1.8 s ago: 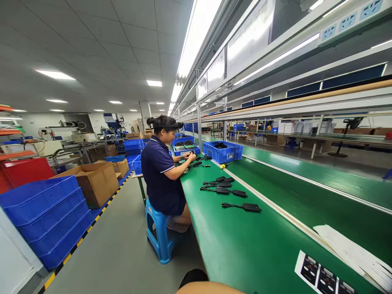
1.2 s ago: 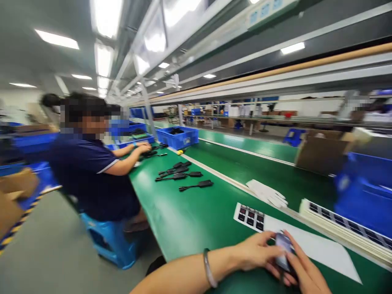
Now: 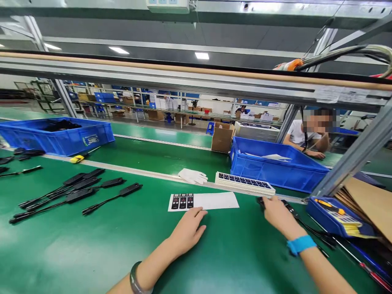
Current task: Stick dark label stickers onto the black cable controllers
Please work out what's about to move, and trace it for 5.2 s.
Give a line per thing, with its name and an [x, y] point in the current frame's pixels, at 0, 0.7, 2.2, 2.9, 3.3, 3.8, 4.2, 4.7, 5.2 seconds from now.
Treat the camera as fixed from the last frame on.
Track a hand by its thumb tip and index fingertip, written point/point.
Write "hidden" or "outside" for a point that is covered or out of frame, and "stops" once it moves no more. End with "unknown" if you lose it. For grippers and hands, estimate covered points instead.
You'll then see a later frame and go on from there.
black cable controller: [129, 189] [129, 189] [202, 212] stops
dark label sticker: [190, 201] [190, 203] [202, 209] stops
left hand: [202, 225]/[208, 214] [184, 212]/[185, 207] [206, 222]/[202, 209] [208, 220]/[204, 208] [208, 218]/[204, 208] [208, 217]/[204, 209] [208, 217]/[205, 209] [208, 218]/[204, 210] [202, 209]/[203, 209]
right hand: [269, 208]/[263, 201] [193, 196]/[192, 196] [204, 201]/[206, 201] [205, 201]/[207, 200] [204, 201]/[207, 200] [204, 202]/[206, 200] [204, 201]/[207, 200] [203, 202]/[208, 197] [202, 203]/[201, 201]

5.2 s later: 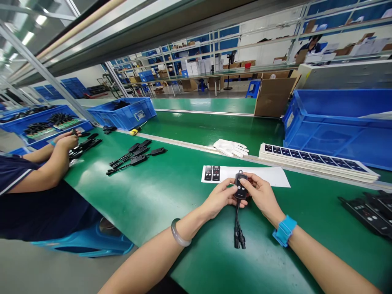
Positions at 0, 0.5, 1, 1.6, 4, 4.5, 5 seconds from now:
dark label sticker: [216, 173] [216, 173] [216, 173] [216, 173] [204, 168] [203, 172] [232, 188]
left hand: [242, 187]/[242, 185] [238, 181]/[237, 180] [234, 177]/[237, 175] [251, 215]/[249, 190] [156, 153]/[143, 154] [153, 165]/[151, 162] [200, 179]/[195, 174]
right hand: [240, 179]/[239, 176] [236, 187]/[235, 170] [236, 185]/[236, 169] [351, 197]/[339, 187] [209, 204]/[210, 176] [208, 200]/[211, 172] [241, 178]/[240, 176]

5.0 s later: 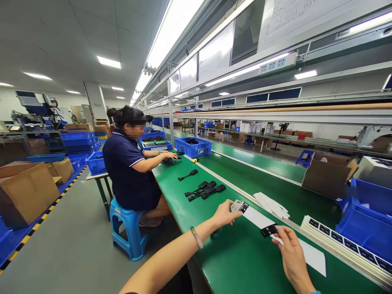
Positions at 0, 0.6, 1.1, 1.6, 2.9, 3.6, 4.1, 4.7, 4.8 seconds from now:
black cable controller: [236, 207] [272, 236] [281, 248] [282, 248] [282, 249] [282, 247] [281, 248] [276, 246] [276, 246]
dark label sticker: [269, 230] [288, 245] [283, 250] [283, 249] [283, 250] [283, 249] [282, 251] [276, 246] [275, 246]
left hand: [241, 213]/[236, 208] [280, 249]/[277, 236] [281, 260]/[282, 245] [283, 262]/[284, 246] [286, 258]/[285, 247] [285, 256]/[288, 248] [284, 256]/[287, 248] [277, 238]/[281, 244] [277, 237]/[281, 242]
right hand: [278, 226]/[278, 228] [295, 239]/[298, 243] [288, 239]/[289, 242] [286, 239]/[287, 241] [287, 239]/[292, 236] [287, 240]/[290, 242] [287, 240]/[295, 243] [269, 250]/[277, 234] [265, 257]/[278, 232]

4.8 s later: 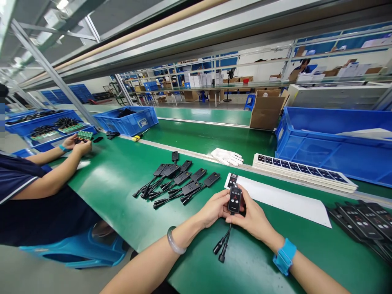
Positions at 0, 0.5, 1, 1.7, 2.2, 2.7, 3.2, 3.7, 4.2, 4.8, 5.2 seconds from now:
black cable controller: [235, 202] [235, 199] [348, 205] hidden hidden hidden hidden hidden hidden hidden hidden
black cable controller: [211, 180] [211, 180] [211, 180] [211, 180] [214, 181] [228, 194] [236, 200] stops
dark label sticker: [233, 180] [233, 180] [233, 180] [230, 186] [232, 190] [235, 194] [238, 199] stops
left hand: [234, 195]/[238, 196] [237, 194]/[238, 190] [246, 224]/[247, 199] [217, 198]/[226, 186] [216, 189]/[210, 170] [236, 198]/[228, 190] [237, 215]/[238, 193] [240, 213]/[239, 193] [240, 214]/[239, 192] [239, 214]/[239, 195] [239, 209]/[238, 195]
right hand: [227, 216]/[235, 185] [236, 199]/[236, 182] [361, 210]/[342, 191] [233, 179]/[232, 181] unknown

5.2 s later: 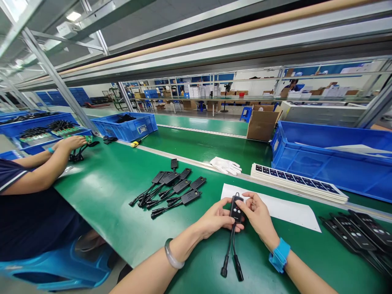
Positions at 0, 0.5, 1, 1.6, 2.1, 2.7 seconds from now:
black cable controller: [236, 210] [232, 205] [234, 200] hidden hidden hidden
dark label sticker: [237, 209] [232, 203] [234, 198] hidden hidden hidden
white sticker backing sheet: [271, 207] [271, 207] [271, 207] [261, 202] [319, 150] hidden
left hand: [240, 219]/[238, 205] [232, 200]/[235, 199] [229, 195]/[234, 191] [232, 213]/[234, 197] [228, 204]/[231, 193] [227, 208]/[233, 199]
right hand: [238, 200]/[243, 196] [232, 208]/[232, 192] [233, 206]/[235, 188] [302, 217]/[295, 202] [323, 163]/[307, 171] [272, 179]/[270, 170]

